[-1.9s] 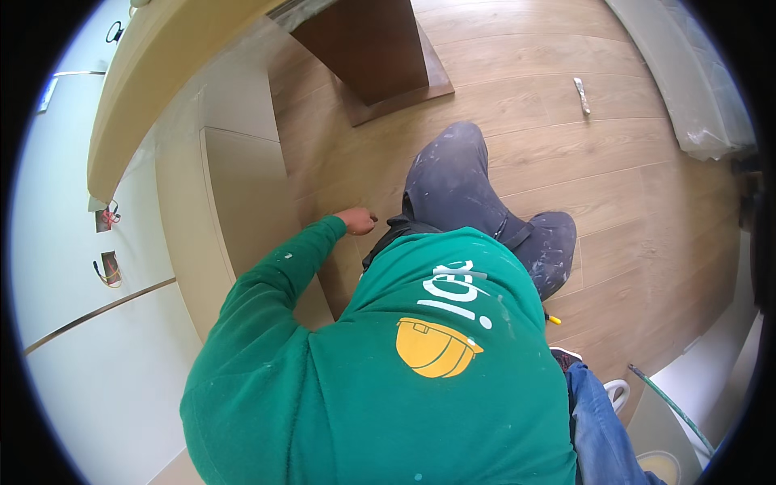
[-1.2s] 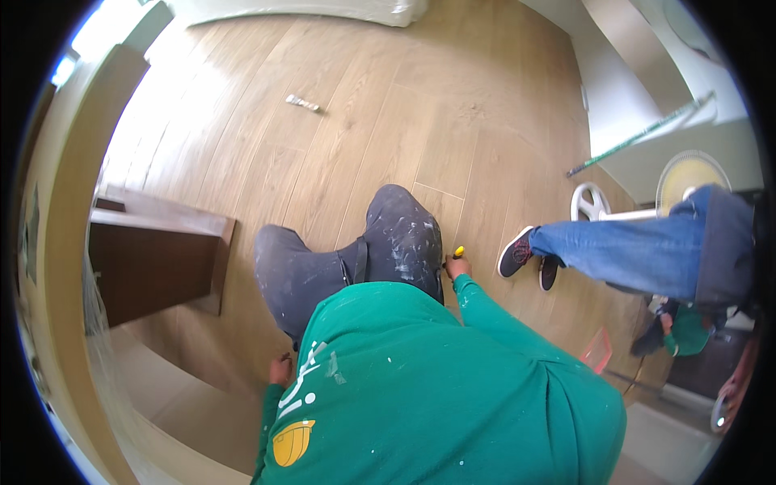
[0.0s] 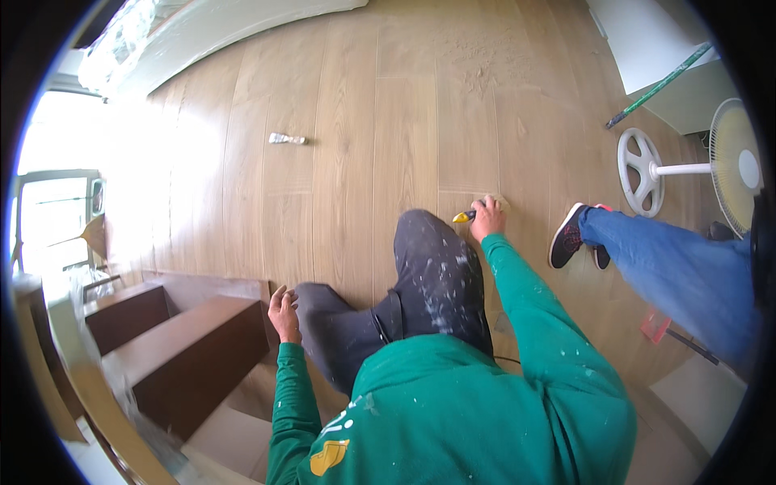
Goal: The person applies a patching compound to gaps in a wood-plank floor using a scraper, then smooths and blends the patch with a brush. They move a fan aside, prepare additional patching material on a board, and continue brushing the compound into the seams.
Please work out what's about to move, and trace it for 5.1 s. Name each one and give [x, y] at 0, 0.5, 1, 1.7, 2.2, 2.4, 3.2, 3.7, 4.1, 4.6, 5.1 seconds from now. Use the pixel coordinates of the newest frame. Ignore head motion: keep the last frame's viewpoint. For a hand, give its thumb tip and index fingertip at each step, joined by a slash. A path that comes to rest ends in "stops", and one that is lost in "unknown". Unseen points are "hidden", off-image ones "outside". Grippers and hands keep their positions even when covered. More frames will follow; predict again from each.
metal putty scraper: [287, 139] [287, 139] [332, 105] [428, 86] [410, 83] [409, 81] [419, 82] [434, 90] [428, 87] stops
blue and yellow paintbrush: [472, 215] [451, 200] stops
left hand: [286, 294]/[284, 286] [293, 144]/[281, 162] [336, 115]/[337, 98] [418, 104]/[427, 89] [395, 96]/[406, 86] [393, 96]/[405, 83] [407, 96]/[414, 86] [422, 103]/[425, 94] [414, 98]/[421, 88] stops
right hand: [475, 218]/[474, 208] [489, 121]/[506, 121] [481, 122]/[501, 120] stops

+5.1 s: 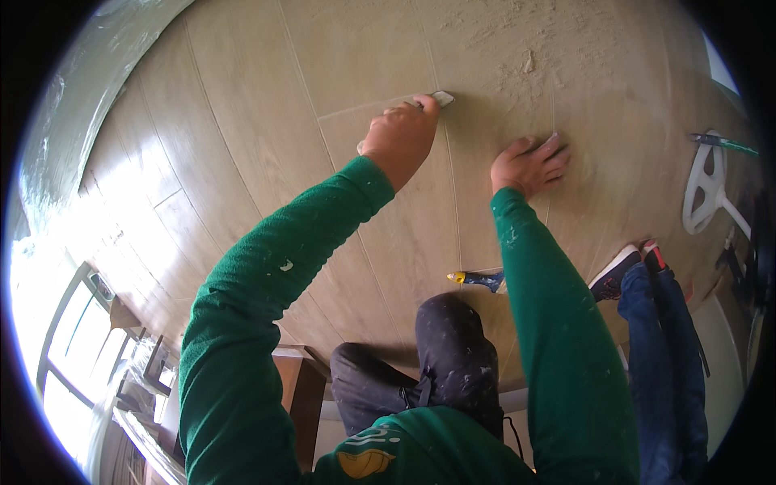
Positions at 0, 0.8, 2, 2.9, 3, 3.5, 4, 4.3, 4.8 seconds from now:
metal putty scraper: [432, 102] [350, 116] [325, 126] [323, 124] [312, 134] [274, 156] [302, 127] [316, 121] [391, 84]
left hand: [411, 123]/[415, 101] [342, 137]/[341, 125] [317, 145]/[315, 134] [304, 147]/[306, 132] [296, 156]/[298, 143] [278, 174]/[272, 164] [305, 143]/[297, 137] [318, 152]/[312, 149] [410, 119]/[406, 119]
right hand: [527, 140]/[560, 136] [522, 139]/[556, 135] [525, 137]/[559, 134] [527, 139]/[559, 135] [526, 138]/[558, 135] [522, 137]/[557, 134] [528, 132]/[561, 129] [530, 126]/[563, 124] [524, 121]/[557, 119]

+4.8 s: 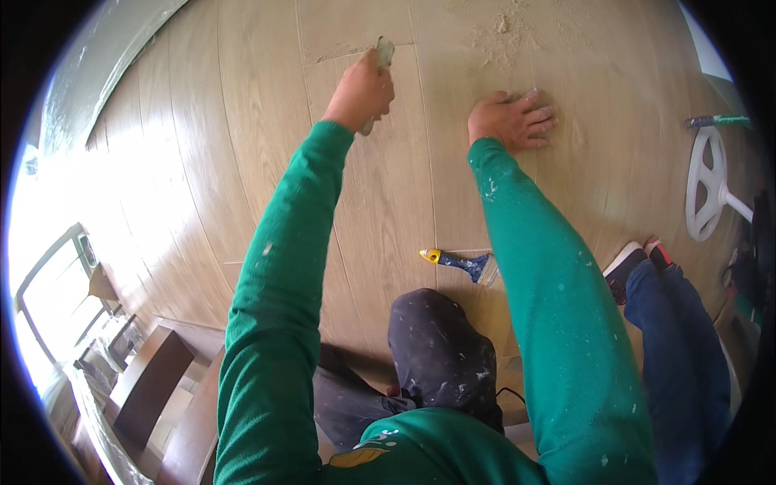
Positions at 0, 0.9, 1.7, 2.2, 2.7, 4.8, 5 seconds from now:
metal putty scraper: [382, 63] [422, 142] [379, 120] [419, 142] [427, 149] outside [346, 11]
left hand: [387, 71]/[385, 75] [414, 169]/[409, 154] [360, 147]/[354, 127] [215, 115]/[198, 114] [221, 115]/[204, 116] stops
right hand: [507, 93]/[542, 92] [507, 91]/[542, 91] [512, 95]/[543, 96] [517, 98]/[546, 96] [392, 130]/[409, 133] outside [337, 16]/[345, 8]

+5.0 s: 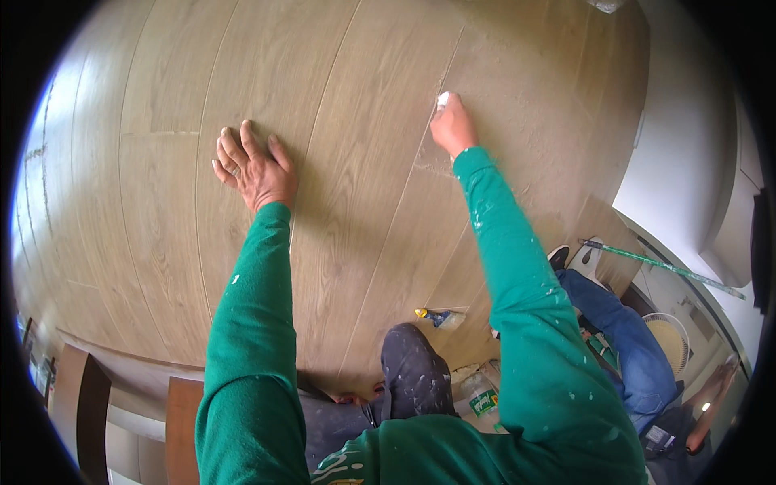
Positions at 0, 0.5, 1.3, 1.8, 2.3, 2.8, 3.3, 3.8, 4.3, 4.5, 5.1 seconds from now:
metal putty scraper: [444, 105] [418, 172] [409, 232] [399, 215] [381, 297] stops
blue and yellow paintbrush: [438, 318] [438, 318] [438, 318] [438, 318] [438, 318] [456, 312] [407, 246] [430, 219] [448, 208] [439, 218] [436, 200]
right hand: [439, 109]/[445, 102] [413, 177]/[421, 170] [408, 239]/[410, 235] [393, 222]/[399, 221] [400, 305]/[405, 289] [451, 310]/[451, 308] [431, 262]/[428, 249] [449, 232]/[446, 220] [461, 216]/[460, 213] [450, 240]/[450, 234] [459, 237]/[447, 215]

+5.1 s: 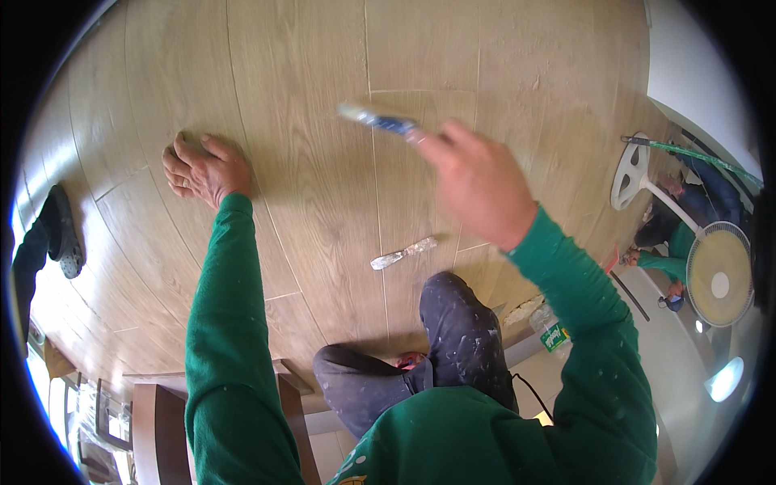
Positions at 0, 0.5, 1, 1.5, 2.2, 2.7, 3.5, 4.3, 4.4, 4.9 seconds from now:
blue and yellow paintbrush: [390, 124] [448, 110] [503, 131] [510, 148] [528, 2] outside [294, 40] outside outside outside
right hand: [448, 161]/[423, 138] [498, 137]/[480, 114] [534, 150]/[519, 134] [524, 151]/[519, 153] [558, 20]/[549, 10] outside [375, 60]/[363, 54] outside outside outside

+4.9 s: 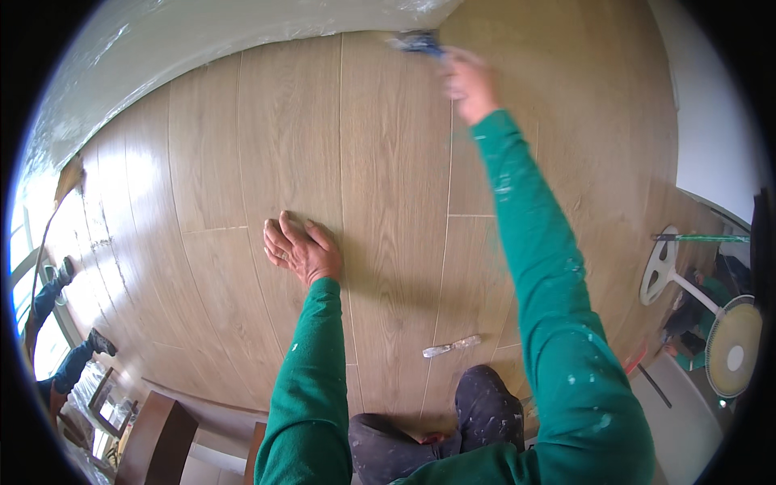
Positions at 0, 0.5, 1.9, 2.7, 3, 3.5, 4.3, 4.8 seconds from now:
blue and yellow paintbrush: [423, 44] [361, 166] [464, 177] [527, 93] [463, 214] [495, 267] [589, 128] [576, 158]
right hand: [446, 58]/[440, 50] [390, 162]/[387, 153] [487, 190]/[487, 180] [554, 97]/[550, 92] [500, 220]/[493, 212] [528, 259]/[518, 252] [611, 171]/[607, 165] [604, 166]/[598, 156]

